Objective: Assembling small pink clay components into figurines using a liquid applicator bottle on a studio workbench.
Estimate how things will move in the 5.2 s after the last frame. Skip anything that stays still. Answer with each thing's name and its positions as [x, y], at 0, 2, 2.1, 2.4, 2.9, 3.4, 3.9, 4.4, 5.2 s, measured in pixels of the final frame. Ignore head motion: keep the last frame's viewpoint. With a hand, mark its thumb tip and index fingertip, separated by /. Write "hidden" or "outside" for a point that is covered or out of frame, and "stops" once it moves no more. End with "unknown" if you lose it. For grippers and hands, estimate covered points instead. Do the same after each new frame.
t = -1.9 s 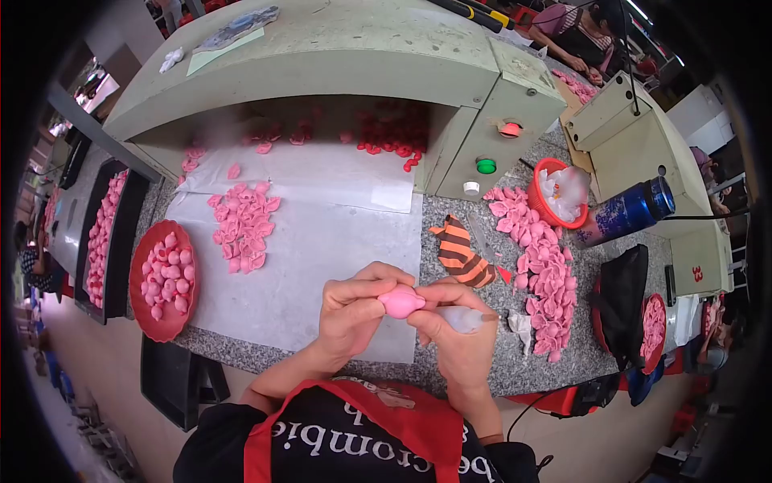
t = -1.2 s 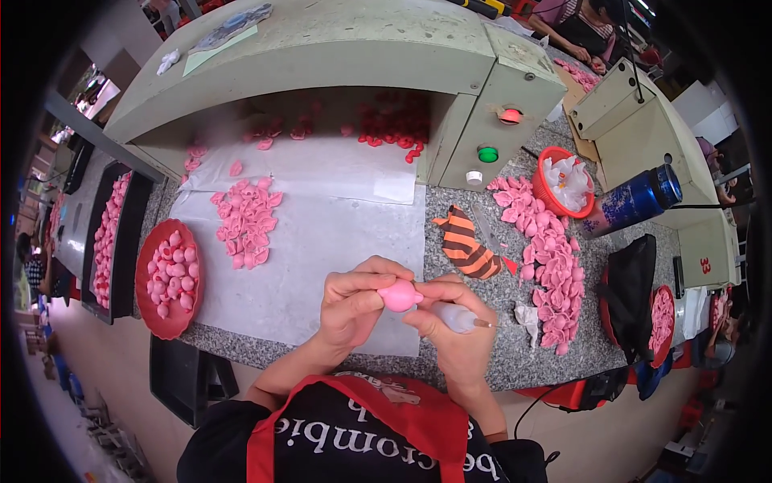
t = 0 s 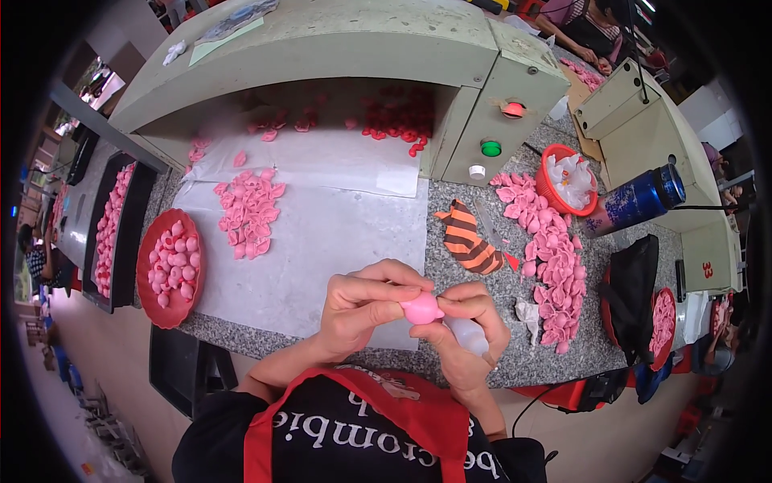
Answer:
pink figurine with red feet: [422, 308] [423, 276] [423, 275] [429, 281] [435, 301] [439, 301] [438, 301] [437, 264] [434, 274]
translucent applicator bottle: [469, 336] [479, 282] [480, 281] [478, 276] [479, 278] [478, 280] [478, 275] [491, 309] [473, 326]
left hand: [399, 310]/[413, 297] [413, 276]/[442, 269] [409, 269]/[441, 265] [408, 271]/[443, 268] [424, 296]/[448, 281] [428, 300]/[450, 286] [431, 300]/[451, 289] [424, 264]/[443, 258] [422, 281]/[438, 271]
right hand: [409, 329]/[440, 310] [451, 284]/[444, 261] [452, 282]/[445, 260] [445, 281]/[446, 263] [448, 301]/[452, 271] [449, 299]/[450, 271] [449, 300]/[446, 270] [448, 291]/[475, 274] [440, 291]/[458, 292]

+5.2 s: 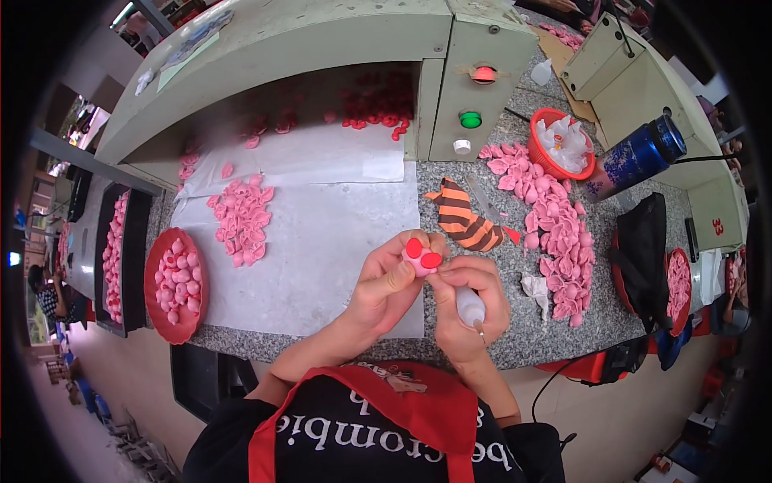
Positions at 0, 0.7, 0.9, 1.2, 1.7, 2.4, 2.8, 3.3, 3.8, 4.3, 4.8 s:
pink figurine with red feet: [421, 257] [432, 293] [418, 286] [426, 267] [416, 263] [418, 259] [418, 258] [417, 259] [418, 262] [421, 271] [401, 287]
translucent applicator bottle: [470, 308] [475, 268] [459, 261] [459, 243] [440, 242] [442, 240] [443, 239] [442, 241] [442, 243] [443, 249] [431, 258]
left hand: [407, 266]/[426, 254] [421, 301]/[442, 275] [415, 292]/[436, 271] [422, 268]/[438, 251] [411, 265]/[419, 253] [416, 262]/[421, 254] [414, 261]/[421, 253] [415, 264]/[420, 254] [417, 265]/[422, 255] [425, 278]/[426, 268] [401, 283]/[408, 278]
right hand: [431, 275]/[450, 273] [442, 291]/[430, 257] [433, 286]/[424, 253] [437, 264]/[424, 239] [423, 259]/[413, 236] [423, 257]/[415, 237] [427, 258]/[416, 236] [426, 259]/[416, 240] [425, 262]/[414, 240] [427, 271]/[415, 247] [411, 288]/[401, 262]

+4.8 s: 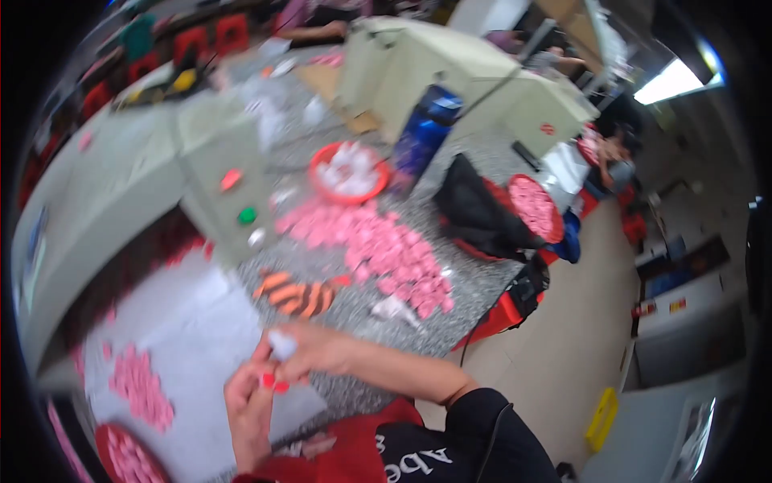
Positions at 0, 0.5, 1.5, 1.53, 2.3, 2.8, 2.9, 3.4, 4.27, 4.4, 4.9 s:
pink figurine with red feet: [274, 382] [261, 367] [261, 354] [262, 354] [254, 347] [277, 355] [280, 358] [284, 365] [279, 354] stops
translucent applicator bottle: [282, 345] [270, 330] [319, 356] [320, 355] [302, 291] [315, 314] [312, 337] [307, 340] [323, 345] stops
orange and brown striped cloth: [296, 295] [296, 295] [296, 295] [296, 295] [287, 281] [287, 298] [298, 278] stops
left hand: [270, 380]/[274, 372] [252, 376]/[258, 355] [263, 369]/[260, 336] [263, 369]/[261, 336] [244, 357]/[249, 329] [250, 346]/[283, 345] [253, 346]/[287, 348] [254, 351]/[290, 355] [284, 365]/[273, 347] stops
right hand: [281, 378]/[263, 361] [265, 358]/[252, 337] [281, 356]/[282, 343] [281, 356]/[283, 343] [292, 300]/[296, 288] [293, 332]/[279, 319] [295, 351]/[278, 341] [296, 364]/[282, 356] [293, 356]/[284, 346] stops

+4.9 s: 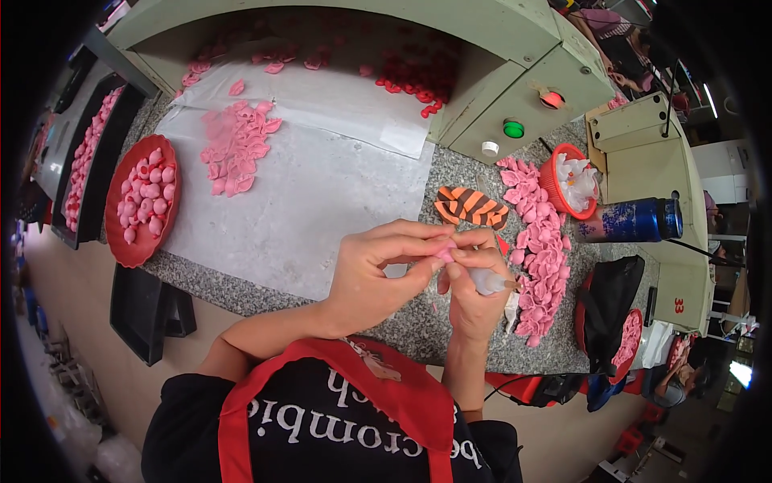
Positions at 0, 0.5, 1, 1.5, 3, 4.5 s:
pink figurine with red feet: [443, 251] [444, 258] [441, 266] [447, 269] [453, 257] [455, 233]
translucent applicator bottle: [487, 280] [490, 255] [486, 257] [489, 259] [498, 243] [500, 280]
left hand: [435, 264]/[449, 245] [431, 257]/[442, 243] [431, 258]/[442, 250] [446, 262]/[446, 256] [446, 250]/[454, 245] [441, 245]/[461, 208]
right hand: [444, 265]/[456, 254] [459, 258]/[455, 234] [454, 266]/[450, 237] [461, 273]/[455, 242] [462, 263]/[465, 237] [461, 249]/[470, 235]

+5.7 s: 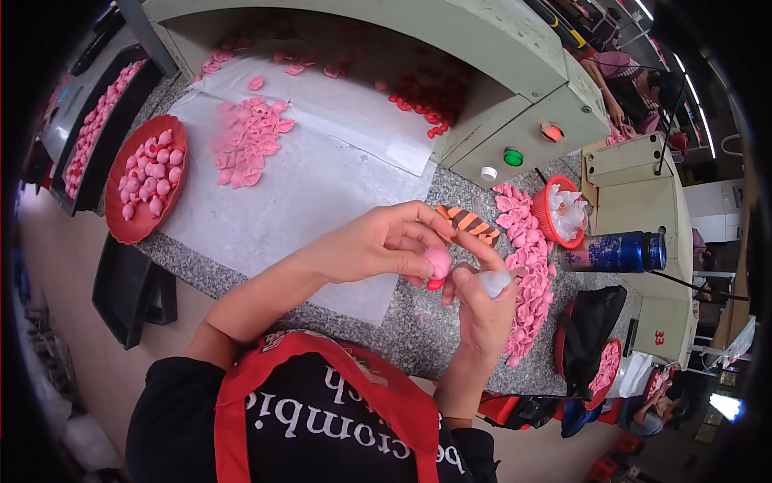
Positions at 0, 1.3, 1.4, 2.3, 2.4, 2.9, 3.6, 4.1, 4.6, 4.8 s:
pink figurine with red feet: [437, 264] [429, 264] [429, 264] [425, 266] [426, 267] [420, 262] [414, 258] [413, 262] stops
translucent applicator bottle: [493, 283] [475, 280] [475, 280] [484, 286] [488, 283] [510, 308] [504, 319] [463, 359] stops
left hand: [429, 257]/[446, 241] [419, 270]/[447, 243] [420, 270]/[447, 243] [431, 293]/[450, 246] [430, 294]/[450, 244] [422, 284]/[444, 239] [423, 279]/[435, 241] stops
right hand: [453, 273]/[464, 242] [436, 279]/[442, 249] [436, 279]/[442, 249] [444, 278]/[462, 251] [451, 278]/[470, 248] [476, 295]/[499, 271] [482, 323]/[510, 294] [438, 349]/[469, 334] [434, 344]/[464, 330] [434, 344]/[462, 330]

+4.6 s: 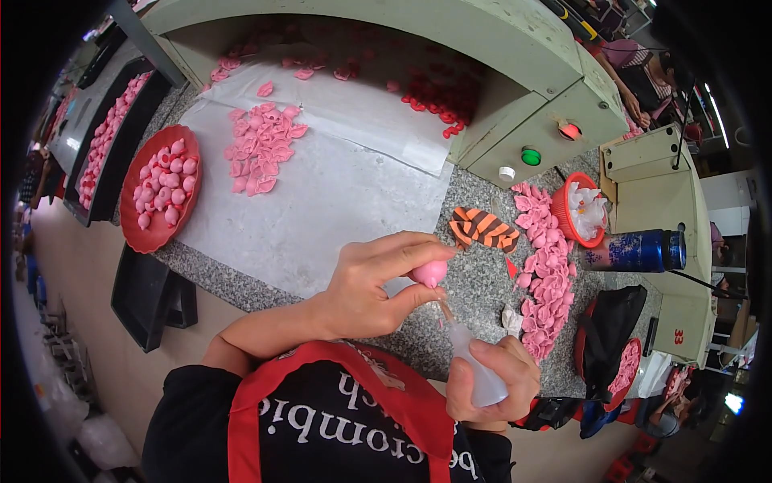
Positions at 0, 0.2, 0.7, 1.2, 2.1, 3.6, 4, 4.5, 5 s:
pink figurine with red feet: [429, 272] [429, 272] [429, 272] [427, 261] [416, 315] [434, 270] [435, 273] [440, 275] [433, 277]
translucent applicator bottle: [476, 367] [476, 368] [476, 367] [529, 264] [480, 307] [480, 307] [483, 305] [485, 310] [479, 318]
orange and brown striped cloth: [484, 228] [484, 228] [484, 228] [484, 228] [435, 315] [468, 210] stops
left hand: [438, 291]/[448, 252] [438, 292]/[448, 252] [435, 291]/[448, 253] [432, 283]/[450, 234] [410, 299]/[424, 302] [431, 283]/[445, 254] [435, 282]/[449, 257] [438, 282]/[456, 265] [431, 282]/[445, 273]
right hand: [451, 354]/[481, 341] [452, 353]/[479, 341] [456, 356]/[478, 343] [524, 271]/[526, 249] [437, 314]/[434, 291] [440, 282]/[448, 265] [443, 281]/[451, 269] [445, 283]/[456, 274] [443, 288]/[453, 280]

